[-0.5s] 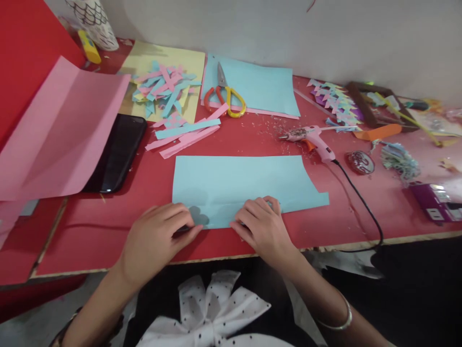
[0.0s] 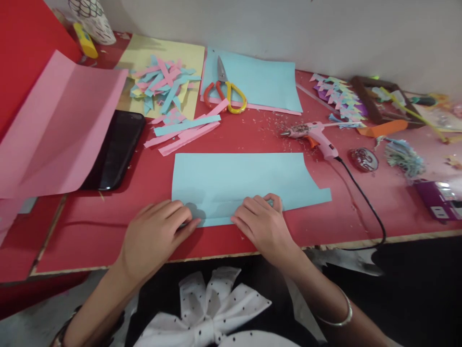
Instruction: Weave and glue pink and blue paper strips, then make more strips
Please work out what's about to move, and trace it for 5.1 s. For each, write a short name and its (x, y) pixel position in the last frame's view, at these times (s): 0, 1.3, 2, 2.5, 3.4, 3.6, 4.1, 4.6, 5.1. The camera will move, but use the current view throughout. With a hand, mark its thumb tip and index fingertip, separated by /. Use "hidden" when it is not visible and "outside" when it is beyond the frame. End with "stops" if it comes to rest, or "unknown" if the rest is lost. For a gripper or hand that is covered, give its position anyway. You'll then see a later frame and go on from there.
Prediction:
light blue paper sheet with folded edge: (240, 187) (245, 186) (234, 188) (228, 187) (228, 185) (227, 186) (226, 186) (227, 184) (228, 183)
left hand: (199, 216)/(181, 229) (208, 230)/(220, 226) (239, 233)/(238, 219) (240, 218)/(232, 225) (246, 217)/(227, 223) (249, 221)/(227, 221) (243, 215)/(225, 223) (241, 211)/(232, 218) (237, 213)/(224, 223)
right hand: (235, 211)/(240, 223) (252, 215)/(255, 224) (262, 214)/(266, 226) (283, 218)/(284, 225) (286, 215)/(290, 225) (285, 215)/(290, 224) (297, 211)/(301, 222) (287, 214)/(278, 210) (254, 210)/(256, 218)

